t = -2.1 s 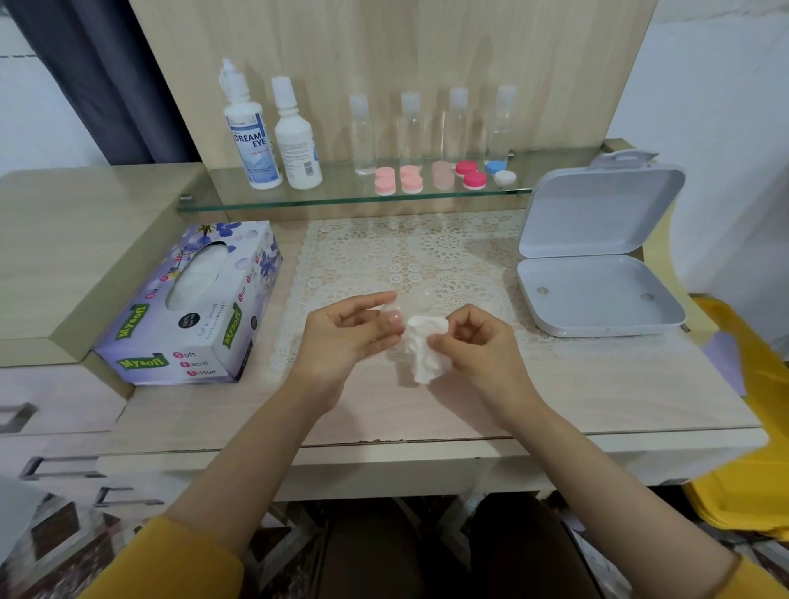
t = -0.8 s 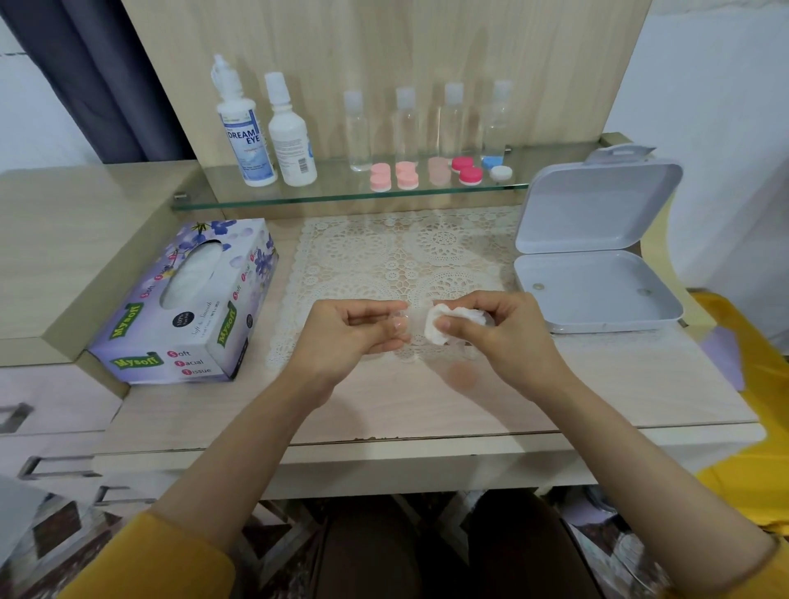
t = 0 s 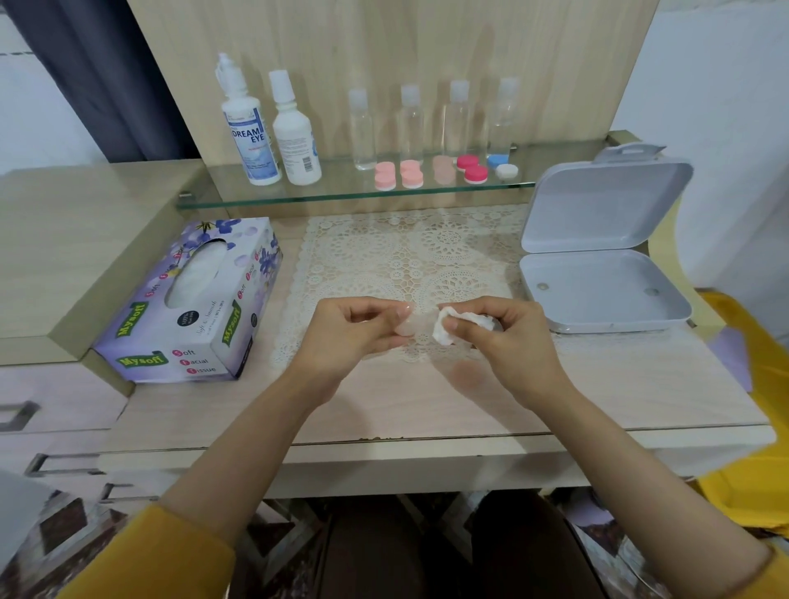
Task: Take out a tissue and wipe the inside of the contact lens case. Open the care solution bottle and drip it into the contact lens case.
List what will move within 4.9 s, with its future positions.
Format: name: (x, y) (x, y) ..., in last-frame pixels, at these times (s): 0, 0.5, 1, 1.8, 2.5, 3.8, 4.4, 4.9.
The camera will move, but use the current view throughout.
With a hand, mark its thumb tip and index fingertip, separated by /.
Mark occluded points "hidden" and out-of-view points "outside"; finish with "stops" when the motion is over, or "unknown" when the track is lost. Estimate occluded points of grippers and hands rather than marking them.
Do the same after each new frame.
crumpled white tissue: (456, 325) (467, 337) (456, 351) (365, 351) outside hidden hidden hidden
clear contact lens case base: (415, 324) (396, 330) (400, 338) hidden hidden hidden hidden (400, 344)
left hand: (411, 312)/(414, 309) (402, 332)/(411, 317) (399, 339)/(402, 319) (315, 378)/(316, 354) outside outside (285, 392)/(289, 367) (322, 361)/(315, 328)
right hand: (440, 320)/(440, 315) (451, 334)/(458, 331) (454, 351)/(454, 354) (354, 356)/(360, 352) (150, 586)/(128, 597) outside/(42, 542) (386, 347)/(389, 312) (447, 372)/(452, 359)

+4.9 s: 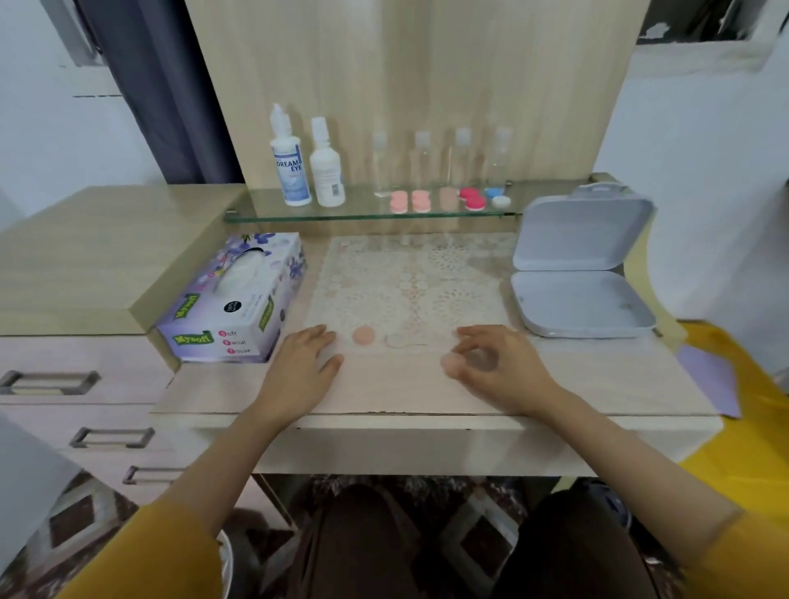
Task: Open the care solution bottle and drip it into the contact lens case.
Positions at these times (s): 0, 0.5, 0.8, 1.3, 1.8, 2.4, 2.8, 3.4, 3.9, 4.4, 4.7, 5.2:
pale pink lens case cap: (452, 363) (448, 338) stops
small white solution bottle: (327, 174) (327, 174) (327, 174) (327, 174) (326, 169) (336, 185) (343, 275) (342, 291) stops
white bottle cap: (319, 130) (319, 130) (319, 130) (319, 130) (320, 128) (328, 135) (337, 230) (335, 250) (336, 253) (333, 251) (335, 251) (324, 227)
left hand: (338, 351)/(333, 324) (338, 334)/(336, 314) (341, 258)/(333, 237) (338, 200)/(312, 184) (347, 181)/(323, 179) (349, 196)/(334, 188) (354, 290)/(340, 273) (344, 272)/(329, 243) (331, 252)/(348, 235) (341, 254)/(346, 236) (329, 250)/(352, 220) (348, 222)/(321, 225)
right hand: (445, 361)/(450, 353) (446, 341)/(448, 330) (461, 313)/(458, 304) (465, 322)/(454, 307) (467, 321)/(455, 308) (469, 322)/(455, 307) (468, 324)/(455, 306) (439, 302)/(433, 285) (333, 301)/(342, 269) (330, 302)/(344, 267) (331, 301)/(343, 266) (325, 304)/(338, 279)

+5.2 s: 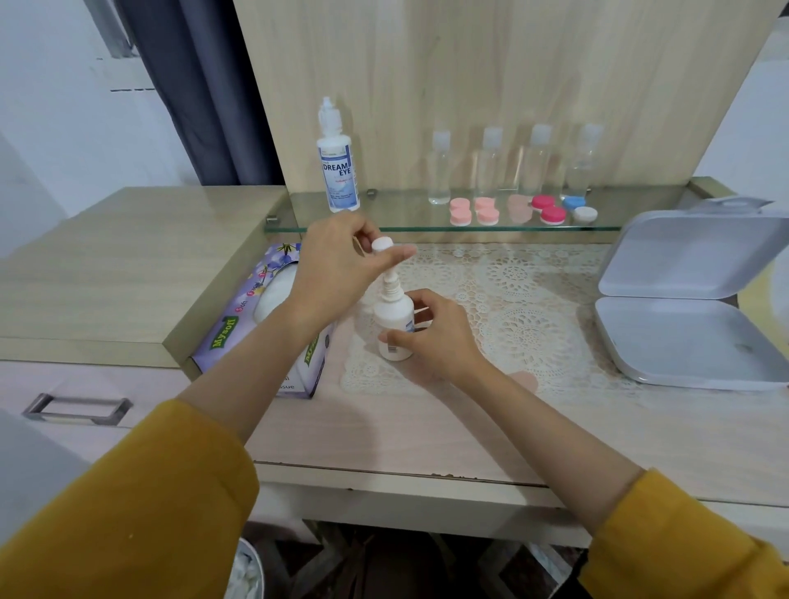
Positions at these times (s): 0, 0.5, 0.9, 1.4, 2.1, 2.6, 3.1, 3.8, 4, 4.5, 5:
small white solution bottle: (394, 325) (457, 280) (531, 305) (532, 342) (513, 347) (513, 348) (513, 348) (540, 347) (562, 349) (553, 354) (549, 352)
white bottle cap: (383, 248) (379, 331) (383, 353) (376, 352) stops
left hand: (412, 244)/(379, 245) (392, 337)/(385, 319) (419, 350)/(399, 326) (473, 385)/(464, 358) (465, 386)/(460, 366) stops
right hand: (378, 334)/(393, 304) (439, 295)/(453, 263) (513, 329)/(517, 289) (537, 361)/(524, 321) (527, 350)/(492, 314) (522, 349)/(487, 313) (518, 349)/(487, 313) (542, 364)/(516, 315) (563, 365)/(536, 315) (553, 364)/(524, 317) (550, 362)/(521, 320)

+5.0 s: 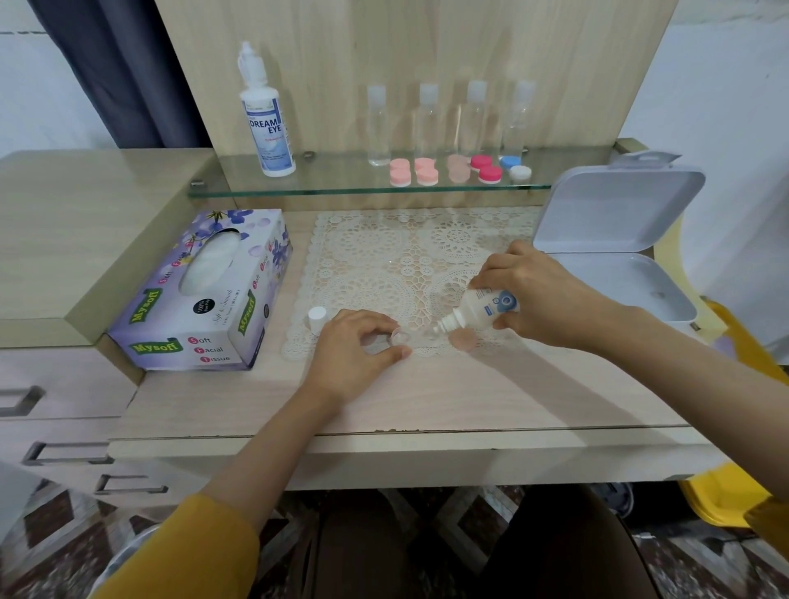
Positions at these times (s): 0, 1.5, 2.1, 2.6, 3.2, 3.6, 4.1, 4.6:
small white solution bottle: (486, 306) (498, 287) (496, 295) (493, 295) (491, 295) (490, 294) (491, 293) (507, 257)
white bottle cap: (317, 317) hidden (358, 274) (513, 228) (510, 240) (510, 238) (509, 238) (521, 205)
left hand: (408, 346)/(404, 328) (386, 315)/(379, 295) (379, 280)/(364, 256) (528, 237)/(529, 212) (511, 256)/(533, 229) (514, 252)/(535, 222) (501, 230)/(517, 200) (345, 301)/(346, 294)
right hand: (488, 316)/(460, 277) (481, 296)/(506, 255) (479, 303)/(506, 271) (480, 307)/(501, 275) (477, 307)/(499, 274) (476, 307)/(499, 273) (479, 302)/(499, 258) (489, 258)/(520, 224)

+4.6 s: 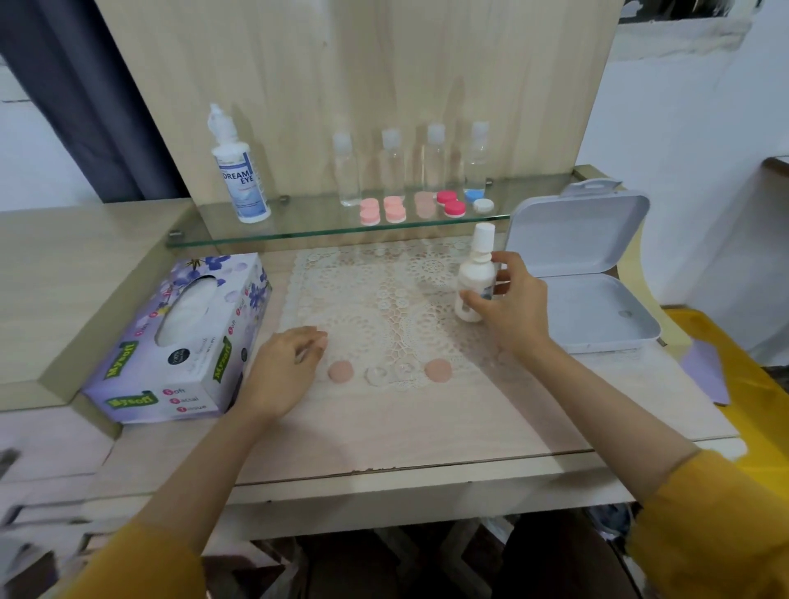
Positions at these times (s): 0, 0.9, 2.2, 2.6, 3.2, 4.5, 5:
pale pink lens case cap: (340, 371) (340, 371) (374, 373) stops
pale pink lens case cap: (438, 369) (438, 369) hidden hidden hidden (436, 361) (405, 368)
left hand: (322, 340)/(324, 332) (338, 379)/(352, 346) (379, 377)/(399, 346) (381, 381)/(390, 352) (394, 376)/(373, 359) (383, 386)/(380, 355) (380, 383)/(383, 358)
right hand: (459, 289)/(485, 255) (408, 368)/(412, 335) (390, 377)/(392, 355) (390, 378)/(394, 356) (392, 377)/(395, 356) (428, 367)/(420, 348) (411, 363)/(391, 359)

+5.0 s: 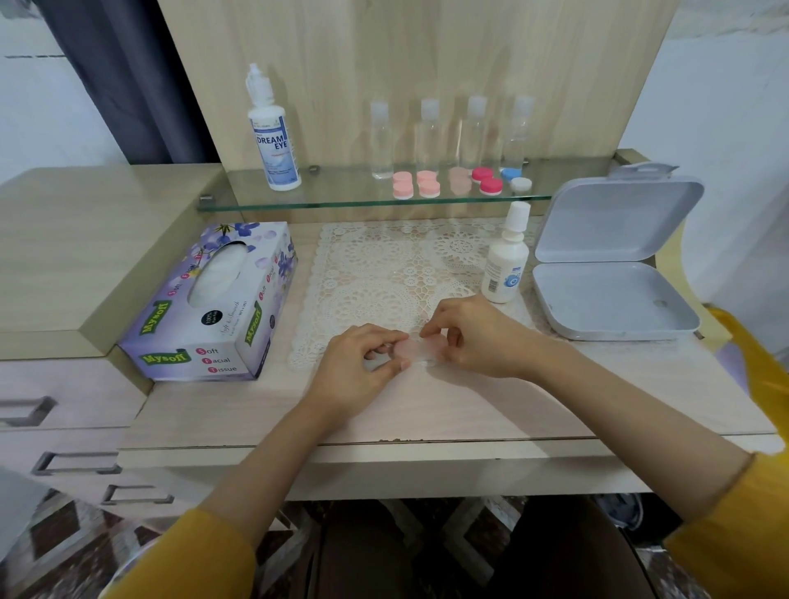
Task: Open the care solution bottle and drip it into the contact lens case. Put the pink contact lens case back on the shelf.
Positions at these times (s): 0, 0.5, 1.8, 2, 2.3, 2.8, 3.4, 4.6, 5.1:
clear contact lens case base: (419, 353) (417, 354) (417, 356) (418, 355) (421, 356) (418, 357) (421, 356) (360, 208) (371, 189)
pale pink lens case cap: (406, 350) (404, 351) (405, 351) (406, 352) (408, 353) (406, 354) (407, 355) (358, 211) (368, 192)
pale pink lens case cap: (433, 345) (430, 348) (429, 352) (433, 352) (434, 352) (430, 352) (433, 351) (364, 199) (373, 181)
left hand: (407, 358)/(411, 333) (406, 358)/(411, 335) (404, 357)/(411, 335) (403, 357)/(412, 336) (404, 359)/(411, 337) (413, 362)/(411, 343) (411, 363)/(412, 341) (370, 203)/(361, 220) (373, 187)/(364, 193)
right hand: (440, 340)/(419, 335) (442, 341)/(430, 349) (415, 364)/(442, 346) (427, 351)/(415, 336) (431, 347)/(432, 346) (433, 348)/(451, 346) (431, 352)/(423, 342) (450, 351)/(455, 309) (457, 351)/(455, 317)

